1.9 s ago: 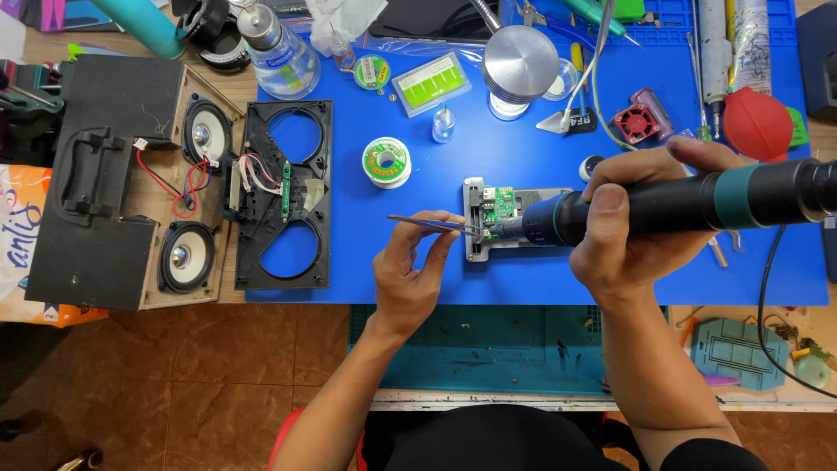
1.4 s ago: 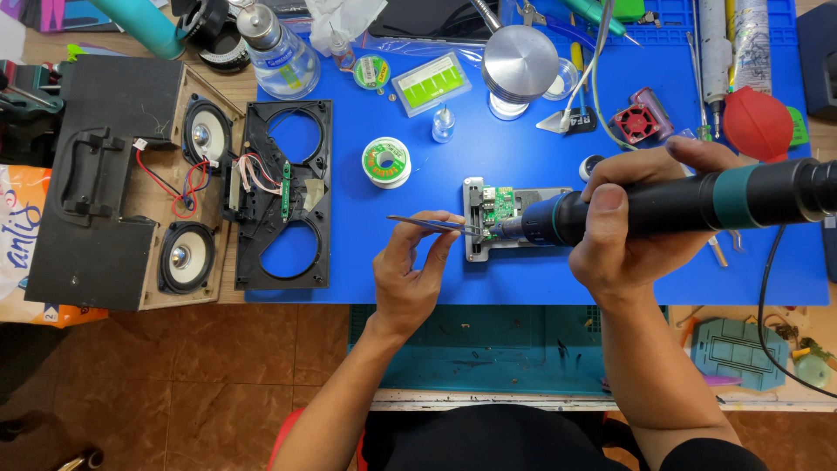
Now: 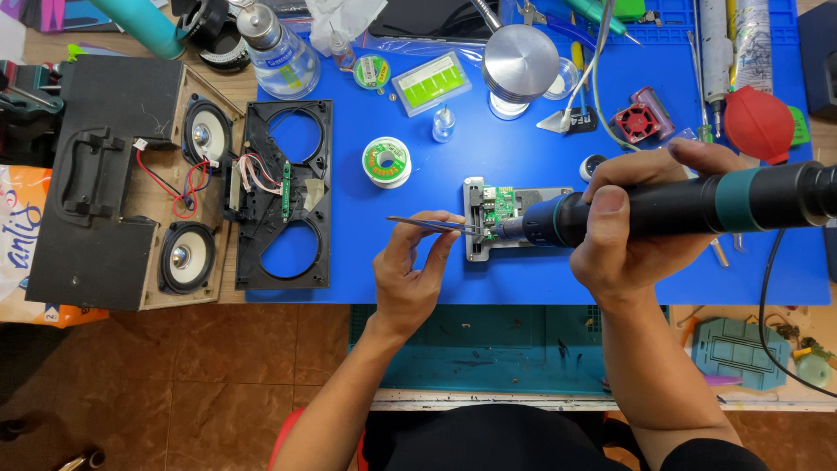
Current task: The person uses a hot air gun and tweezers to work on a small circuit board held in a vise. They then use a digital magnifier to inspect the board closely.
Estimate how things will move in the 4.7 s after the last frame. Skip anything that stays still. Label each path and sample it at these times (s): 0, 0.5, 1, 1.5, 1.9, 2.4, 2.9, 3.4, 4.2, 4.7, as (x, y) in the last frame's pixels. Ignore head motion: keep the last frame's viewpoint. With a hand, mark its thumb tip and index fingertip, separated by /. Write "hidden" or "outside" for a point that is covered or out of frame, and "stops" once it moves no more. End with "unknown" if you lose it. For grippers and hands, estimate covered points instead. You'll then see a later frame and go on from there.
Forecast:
right hand: (606, 188)/(665, 158) (606, 189)/(638, 165) (607, 188)/(671, 156) (607, 186)/(675, 157) (607, 184)/(676, 157) (605, 188)/(641, 164) (608, 187)/(663, 157) (606, 189)/(664, 158) (607, 186)/(674, 155) (604, 187)/(670, 156)

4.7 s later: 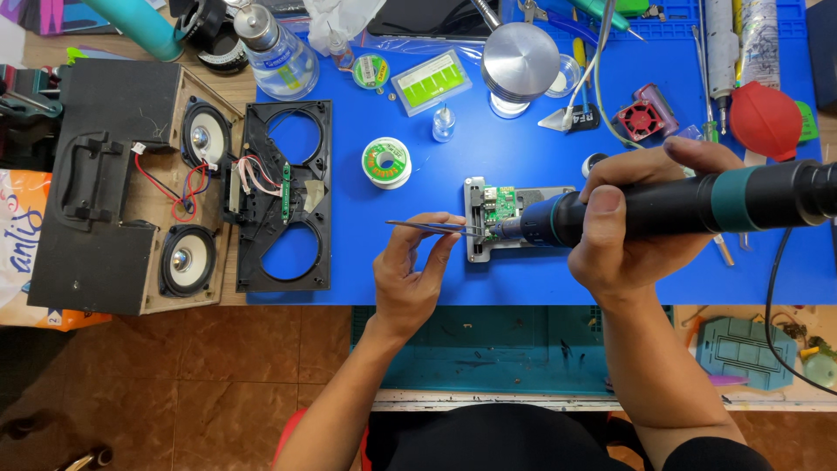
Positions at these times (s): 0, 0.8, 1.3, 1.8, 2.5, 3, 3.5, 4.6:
black and teal hot air gun: (664, 208) (664, 208) (668, 210) (689, 226) (708, 254) (712, 261) (713, 264) (719, 263)
right hand: (605, 188)/(673, 156) (602, 189)/(635, 165) (607, 189)/(680, 157) (630, 195)/(701, 170) (650, 223)/(735, 198) (649, 231)/(737, 209) (650, 233)/(743, 210) (656, 232)/(744, 205)

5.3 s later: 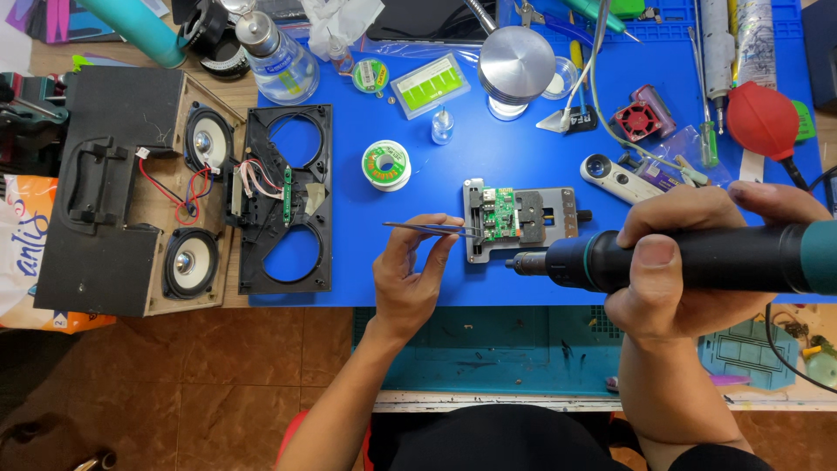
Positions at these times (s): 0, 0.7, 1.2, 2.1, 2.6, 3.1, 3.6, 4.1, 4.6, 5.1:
black and teal hot air gun: (710, 259) (721, 258) (717, 255) (722, 256) (714, 249) (694, 226) (696, 227) (691, 223) (708, 261) (674, 229)
right hand: (648, 232)/(712, 206) (663, 228)/(733, 204) (657, 226)/(727, 199) (666, 226)/(708, 212) (656, 216)/(702, 199) (630, 202)/(685, 177) (636, 200)/(679, 185) (628, 196)/(708, 171) (716, 232)/(743, 279) (670, 213)/(737, 174)

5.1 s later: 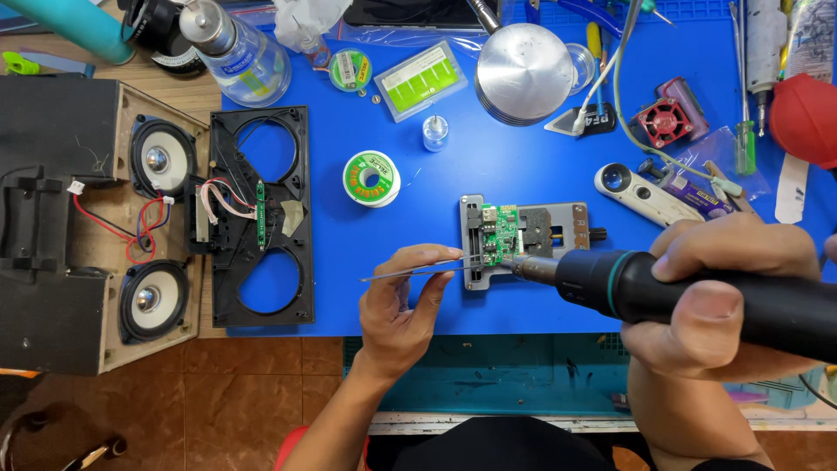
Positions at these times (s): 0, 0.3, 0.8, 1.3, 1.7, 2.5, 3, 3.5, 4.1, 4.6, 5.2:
black and teal hot air gun: (719, 301) (704, 286) (699, 286) (698, 287) (699, 286) (700, 288) (697, 288) stops
right hand: (715, 278)/(813, 240) (687, 261)/(796, 219) (682, 256)/(786, 222) (681, 256)/(778, 224) (682, 258)/(784, 224) (684, 260)/(786, 227) (679, 259)/(782, 225) (676, 257)/(773, 223) (673, 259)/(768, 226) (673, 260)/(768, 225) (676, 260)/(776, 224)

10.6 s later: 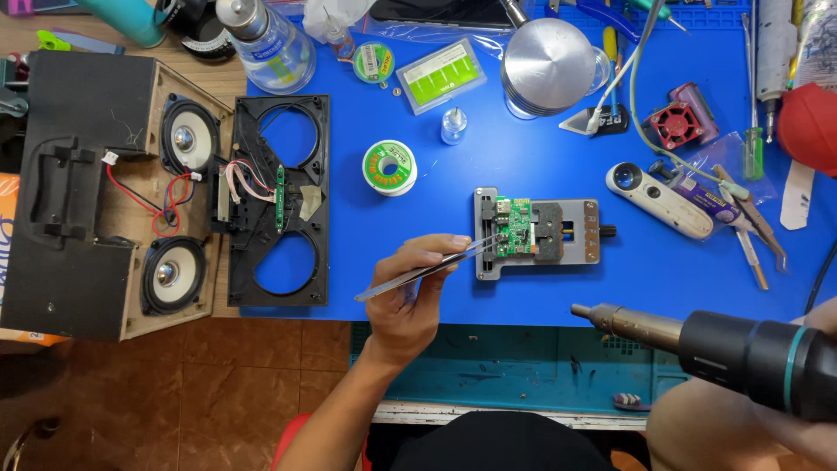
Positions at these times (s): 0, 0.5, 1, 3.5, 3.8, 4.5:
metal tweezers: (428, 270) (428, 265) (441, 215) (399, 207) (415, 200) (430, 192)
left hand: (450, 262)/(442, 260) (449, 253)/(437, 252) (459, 220)/(443, 212) (402, 215)/(392, 195) (410, 207)/(408, 193) (415, 196)/(430, 188)

